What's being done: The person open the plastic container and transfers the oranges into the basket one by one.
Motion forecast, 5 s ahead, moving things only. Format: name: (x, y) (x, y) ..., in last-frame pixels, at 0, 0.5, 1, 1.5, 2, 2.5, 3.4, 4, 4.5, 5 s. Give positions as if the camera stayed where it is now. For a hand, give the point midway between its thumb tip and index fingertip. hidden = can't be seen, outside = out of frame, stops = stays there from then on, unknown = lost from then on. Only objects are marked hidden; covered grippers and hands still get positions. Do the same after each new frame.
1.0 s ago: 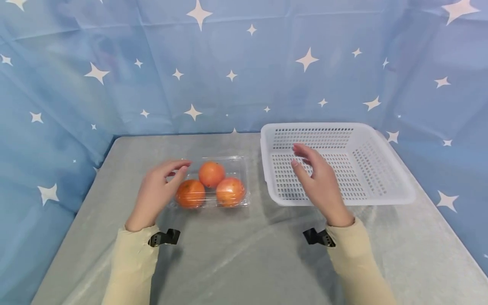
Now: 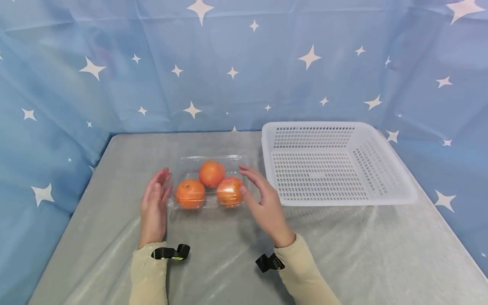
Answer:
left hand: (167, 178) (176, 181) (181, 183) (185, 184) (188, 189) (187, 193) (187, 193) (186, 192) stops

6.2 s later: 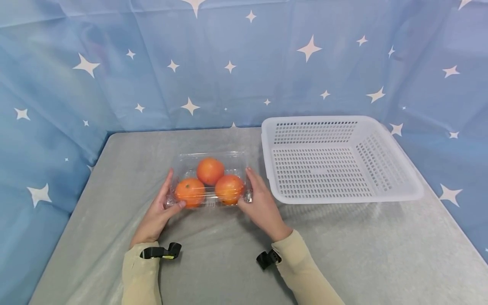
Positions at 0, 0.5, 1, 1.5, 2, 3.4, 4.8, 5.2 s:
clear plastic clamshell container: (210, 181) (211, 181) (211, 185) (210, 190) (207, 195) stops
left hand: (184, 187) (183, 185) (181, 183) stops

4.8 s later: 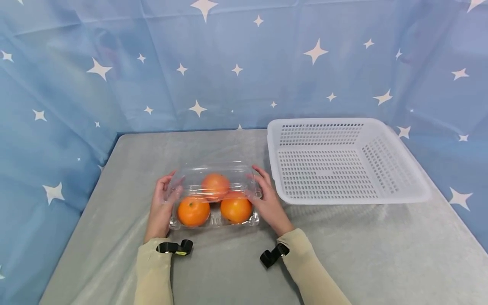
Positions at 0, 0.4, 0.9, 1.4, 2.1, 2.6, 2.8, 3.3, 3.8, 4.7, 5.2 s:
clear plastic clamshell container: (215, 197) (216, 196) (216, 196) (216, 195) (216, 194) (216, 192) (216, 191) (217, 189) stops

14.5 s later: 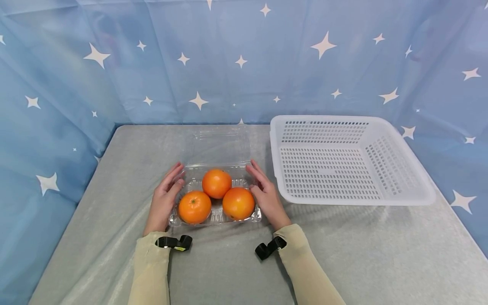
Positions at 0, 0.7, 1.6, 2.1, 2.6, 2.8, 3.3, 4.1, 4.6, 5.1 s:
right hand: (255, 176) (254, 177) (253, 174) (248, 176) (237, 185) (234, 187) (231, 194) (230, 193) (230, 194) (231, 201)

